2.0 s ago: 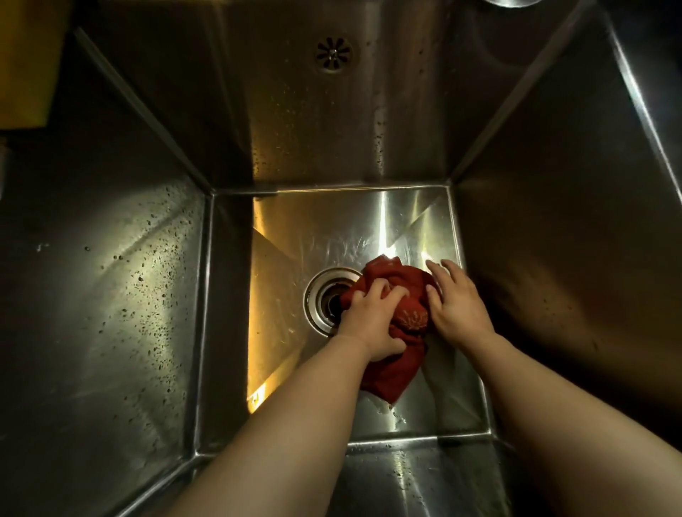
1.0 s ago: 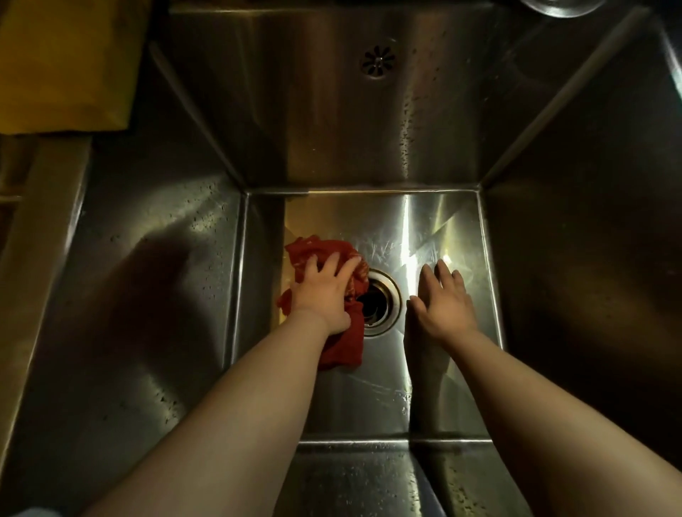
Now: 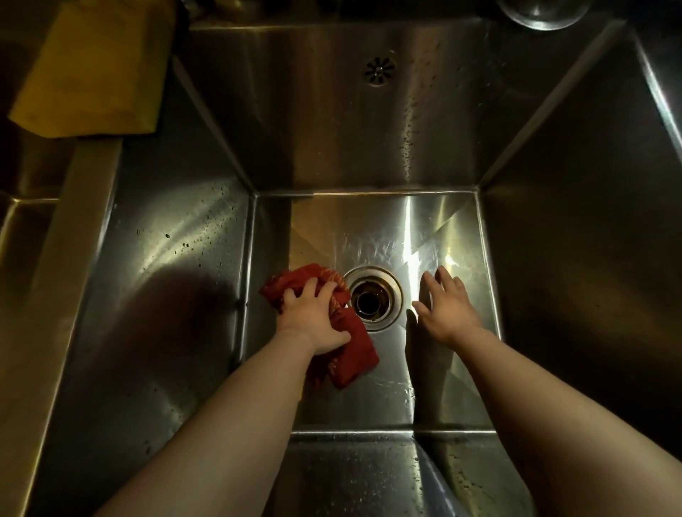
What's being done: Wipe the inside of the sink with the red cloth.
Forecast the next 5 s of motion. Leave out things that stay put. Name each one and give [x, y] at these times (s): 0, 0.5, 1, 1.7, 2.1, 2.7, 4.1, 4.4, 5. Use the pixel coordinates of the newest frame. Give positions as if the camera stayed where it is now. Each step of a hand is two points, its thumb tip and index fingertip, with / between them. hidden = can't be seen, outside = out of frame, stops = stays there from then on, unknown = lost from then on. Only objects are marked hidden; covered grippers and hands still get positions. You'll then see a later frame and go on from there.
red cloth: [328, 323] [330, 357] [366, 371] [343, 369] [359, 378] [407, 382] [442, 327] [444, 327] [450, 327]
left hand: [349, 334]/[332, 282] [344, 358]/[331, 317] [381, 338]/[354, 315] [310, 311]/[314, 278] [331, 317]/[335, 282] [337, 324]/[342, 281] [337, 325]/[340, 276] [340, 316]/[338, 266] [342, 318]/[341, 268]
right hand: [415, 299]/[428, 268] [414, 301]/[427, 269] [430, 297]/[443, 266] [317, 384]/[307, 344] [349, 413]/[332, 378] [417, 416]/[381, 379] [430, 357]/[411, 300] [429, 333]/[412, 299] [447, 349]/[426, 305]

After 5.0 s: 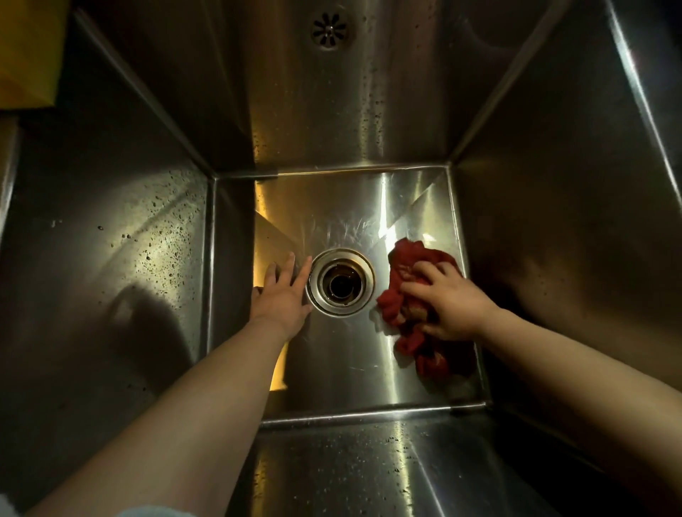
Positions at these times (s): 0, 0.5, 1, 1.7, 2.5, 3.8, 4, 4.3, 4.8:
red cloth: [421, 307] [390, 351] [356, 321] [373, 324] [271, 241] [243, 267] [243, 276] [241, 276] [224, 223]
left hand: [313, 304]/[308, 253] [313, 308]/[308, 255] [306, 292]/[308, 251] [373, 338]/[380, 286] [273, 243]/[268, 201] [250, 293]/[262, 253] [267, 292]/[273, 256] [256, 284]/[282, 252] [234, 205]/[236, 190]
right hand: [419, 329]/[398, 286] [391, 381]/[365, 355] [339, 324]/[355, 272] [401, 275]/[407, 247] [366, 252]/[370, 225] [369, 281]/[375, 250] stops

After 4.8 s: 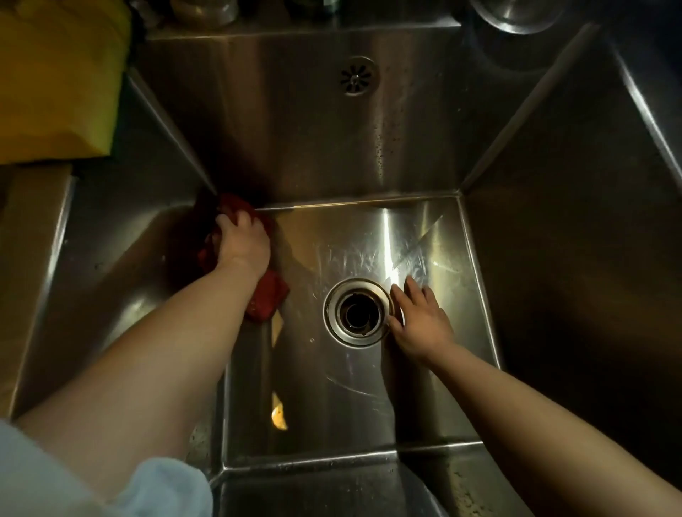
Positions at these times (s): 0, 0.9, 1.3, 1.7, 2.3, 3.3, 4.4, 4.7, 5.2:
red cloth: [243, 256] [249, 359] [250, 357] [251, 350] [260, 406] [292, 360] [305, 415] [287, 443] [340, 435]
left hand: [253, 237]/[254, 222] [265, 361]/[262, 321] [256, 359]/[265, 318] [253, 343]/[261, 313] [261, 398]/[274, 376] [271, 334]/[271, 299] [278, 345]/[281, 311] [274, 341]/[276, 308] [284, 344]/[287, 309]
right hand: [388, 314]/[394, 281] [385, 340]/[401, 283] [385, 340]/[402, 284] [384, 341]/[401, 284] [384, 338]/[402, 283] [293, 383]/[287, 323] [310, 451]/[291, 402] [285, 477]/[282, 437] [357, 450]/[339, 431]

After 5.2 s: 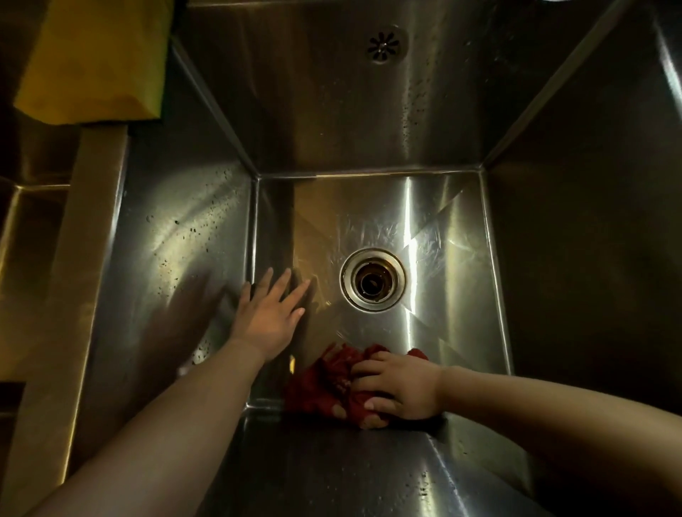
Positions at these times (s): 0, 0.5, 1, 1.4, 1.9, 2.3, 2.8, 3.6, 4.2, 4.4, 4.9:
red cloth: [350, 386] [371, 385] [325, 392] [406, 376] [434, 302] [434, 299] [470, 270] [500, 262] [495, 226] [500, 243] [490, 226]
left hand: [302, 303]/[307, 272] [316, 306]/[321, 274] [300, 293]/[305, 262] [341, 301]/[346, 268] [373, 303]/[380, 272] [373, 302]/[383, 270] [386, 356]/[407, 315] [388, 345]/[416, 282] stops
right hand: [364, 399]/[349, 383] [377, 393]/[366, 388] [334, 396]/[326, 389] [428, 398]/[415, 380] [428, 317]/[424, 292] [428, 336]/[406, 303] [447, 305]/[455, 260] [484, 283]/[486, 259] [480, 250]/[481, 219] [481, 263]/[482, 237] [472, 244]/[471, 225]

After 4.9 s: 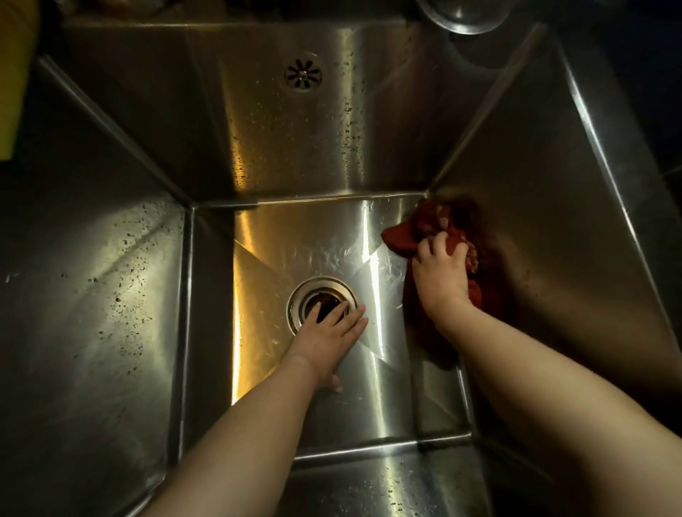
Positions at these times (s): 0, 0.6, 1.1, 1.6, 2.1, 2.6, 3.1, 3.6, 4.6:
red cloth: [437, 250] [437, 273] [386, 274] [372, 239] [355, 204] [292, 211] [344, 201] [319, 195] [306, 197]
left hand: [342, 381]/[368, 310] [339, 379]/[362, 314] [298, 347]/[304, 283] [290, 326]/[291, 246] [288, 325]/[283, 247] [277, 325]/[268, 261] [280, 330]/[271, 260] [274, 323]/[268, 261] [304, 234]/[337, 202]
right hand: [420, 270]/[419, 250] [425, 299]/[422, 282] [370, 319]/[360, 259] [367, 244]/[380, 206] [356, 187]/[391, 170] [284, 196]/[318, 174] [353, 189]/[383, 166] [289, 197]/[349, 180] [347, 251]/[357, 223]

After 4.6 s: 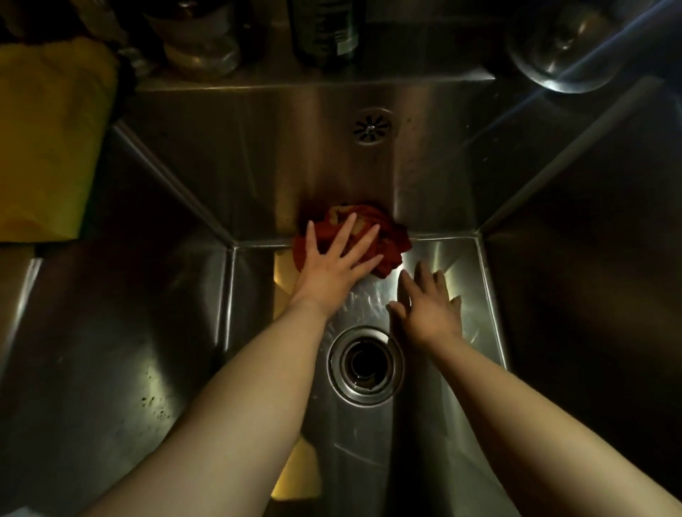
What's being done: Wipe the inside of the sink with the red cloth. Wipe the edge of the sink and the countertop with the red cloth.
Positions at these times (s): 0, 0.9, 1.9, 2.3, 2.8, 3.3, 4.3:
red cloth: [352, 241] [290, 249] [296, 331] [296, 364] [298, 394] outside outside
left hand: [348, 280]/[384, 248] [278, 270]/[292, 259] [297, 383]/[319, 353] [297, 426]/[339, 371] [278, 461]/[341, 364] outside/[165, 468] outside
right hand: [392, 299]/[403, 267] [388, 302]/[402, 268] [360, 360]/[359, 306] [323, 390]/[338, 308] [324, 403]/[329, 355] outside/[124, 469] outside

